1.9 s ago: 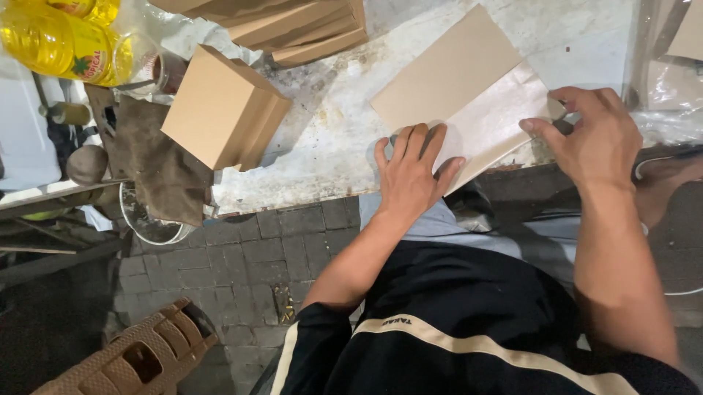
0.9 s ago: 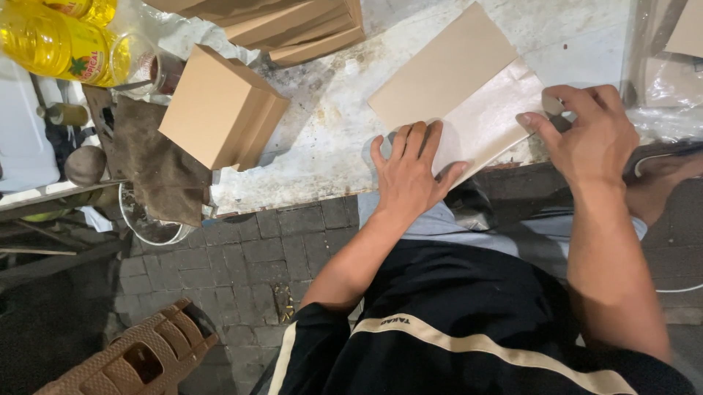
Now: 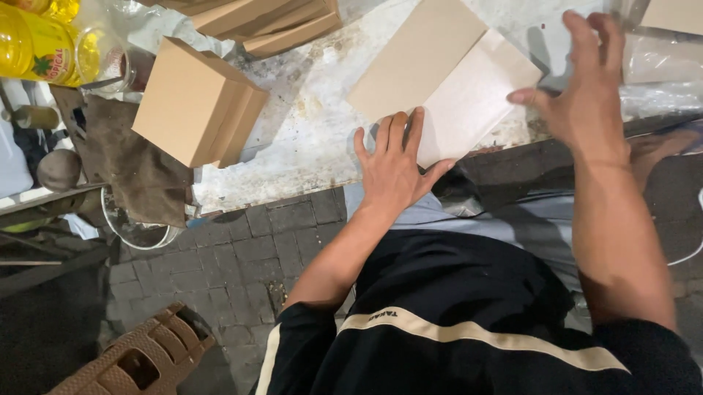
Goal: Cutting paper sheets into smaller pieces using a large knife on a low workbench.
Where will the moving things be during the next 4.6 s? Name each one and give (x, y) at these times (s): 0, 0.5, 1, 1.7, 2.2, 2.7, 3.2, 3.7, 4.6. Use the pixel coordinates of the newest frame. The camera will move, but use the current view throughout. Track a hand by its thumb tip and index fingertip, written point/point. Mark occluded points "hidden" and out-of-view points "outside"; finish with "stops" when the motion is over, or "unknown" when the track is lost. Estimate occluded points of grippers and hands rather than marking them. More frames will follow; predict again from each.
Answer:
folded glossy pale paper: (475, 99) (483, 61) (475, 64) (466, 70) (487, 62) (466, 53) stops
square brown paper sheet: (417, 60) (415, 34) (404, 32) (404, 36) (401, 55) stops
left hand: (453, 157)/(417, 110) (449, 110)/(424, 75) (509, 63)/(537, 31) (514, 49)/(536, 22) (477, 76)/(474, 24) (422, 132)/(412, 83) (431, 145)/(417, 94) (432, 145)/(426, 103) (431, 145)/(422, 104)
right hand: (511, 92)/(568, 17) (509, 106)/(518, 78) (478, 122)/(488, 89) (532, 181)/(532, 173) outside outside (702, 102)/outside outside outside

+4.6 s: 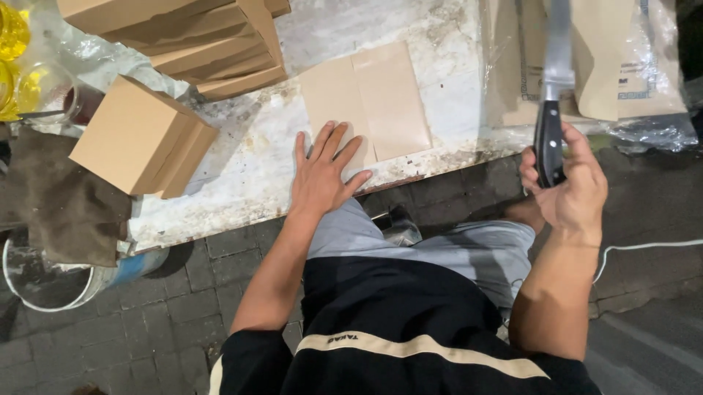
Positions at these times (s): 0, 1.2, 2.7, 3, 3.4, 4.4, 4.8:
large black-handled knife: (555, 93) (443, 221) (432, 194) (432, 195) (437, 207) (439, 200) (438, 200)
folded glossy pale paper: (391, 101) (395, 102) (400, 115) (402, 116) (406, 122) (409, 130) (411, 135)
square brown paper sheet: (335, 104) (335, 104) (342, 120) (342, 118) (348, 124) (354, 133) (357, 134)
left hand: (369, 172)/(360, 139) (388, 159)/(389, 156) (429, 135)/(420, 94) (430, 138)/(421, 96) (434, 142)/(426, 102) (440, 156)/(430, 114) (438, 160)/(432, 117)
right hand: (561, 164)/(552, 125) (454, 274)/(467, 271) (420, 229)/(416, 221) (418, 230)/(416, 223) (425, 245)/(432, 243) (428, 235)/(433, 231) (424, 228)/(430, 229)

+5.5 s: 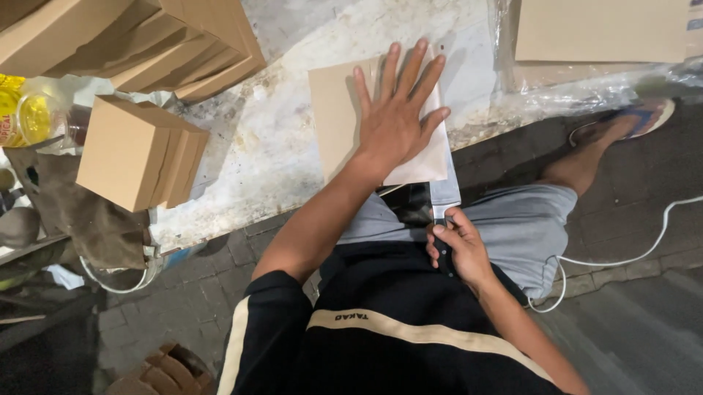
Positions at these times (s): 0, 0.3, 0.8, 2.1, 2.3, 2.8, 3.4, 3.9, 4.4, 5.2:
large black-handled knife: (445, 189) (441, 184) (449, 170) (484, 134) (477, 113) (444, 76) (491, 110) (468, 37) (456, 42) (459, 51)
folded glossy pale paper: (412, 123) (409, 121) (413, 122) (409, 112) (402, 115) (238, 150) (243, 158) stops
square brown paper sheet: (343, 123) (341, 118) (338, 120) (330, 164) (330, 164) (330, 164) (330, 164) (362, 138) (347, 172) (357, 136)
left hand: (449, 108)/(440, 58) (445, 106)/(439, 58) (444, 107)/(440, 59) (416, 94)/(402, 31) (359, 77)/(369, 33) (158, 207)/(156, 183) (220, 198)/(180, 197) (402, 182)/(410, 168) (340, 181)/(349, 194) (324, 160)/(317, 160)
right hand: (435, 227)/(437, 223) (428, 211)/(434, 208) (434, 208)/(443, 199) (483, 209)/(494, 173) (485, 186)/(501, 148) (475, 151)/(480, 114) (490, 179)/(493, 148) (480, 113)/(493, 68) (475, 108)/(482, 69) (431, 132)/(444, 122)

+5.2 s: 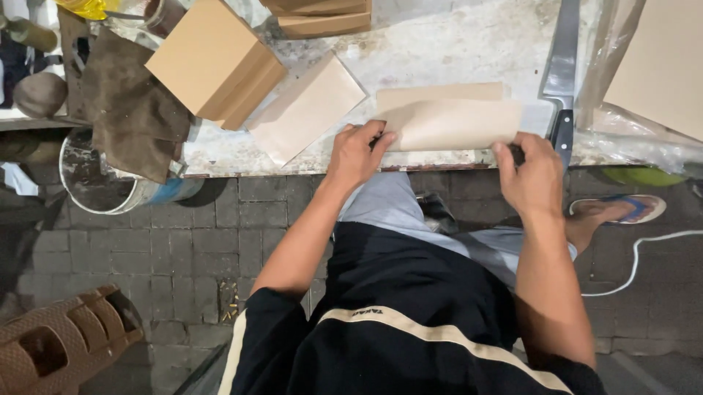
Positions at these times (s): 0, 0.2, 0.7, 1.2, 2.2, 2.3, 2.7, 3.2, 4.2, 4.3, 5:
large black-handled knife: (562, 79) (562, 79) (562, 79) (562, 79) (562, 79) (562, 79) (562, 79) (562, 79) (562, 72) (559, 74) (548, 203)
square brown paper sheet: (448, 118) (445, 116) (436, 109) (436, 107) (431, 107) (431, 104) (429, 104) (430, 103) (440, 97) (438, 99) (459, 90)
left hand: (393, 135)/(384, 134) (390, 130)/(382, 126) (387, 124)/(379, 119) (386, 120)/(368, 103) (383, 117)/(372, 109) (383, 116)/(372, 109) (382, 114)/(371, 105) (392, 129)/(397, 98) (434, 166)/(431, 129) (422, 166)/(426, 130) (448, 145)/(454, 142)
right hand: (496, 144)/(509, 140) (494, 138)/(509, 132) (493, 128)/(496, 117) (477, 127)/(493, 117) (459, 123)/(466, 101) (434, 121)/(433, 94) (398, 126)/(410, 90) (396, 132)/(410, 90) (535, 143)/(577, 107) (540, 140)/(578, 103) (545, 264)/(551, 235)

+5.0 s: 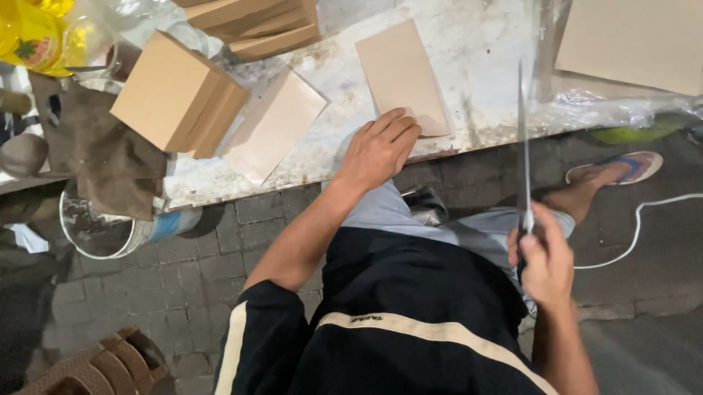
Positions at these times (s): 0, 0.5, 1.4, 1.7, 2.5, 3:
large black-handled knife: (524, 176) (479, 209) (449, 171) (449, 161) (458, 168) (461, 184)
square brown paper sheet: (402, 81) (412, 84) (414, 89) (416, 81) (421, 83) (423, 107)
left hand: (412, 135)/(416, 132) (422, 138)/(426, 136) (460, 129)/(449, 75) (461, 128)/(450, 73) (462, 127)/(450, 71) (465, 148)/(452, 93)
right hand: (528, 237)/(530, 207) (503, 262)/(503, 236) (451, 213)/(458, 188) (453, 200)/(458, 178) (461, 212)/(468, 191) (460, 230)/(467, 207)

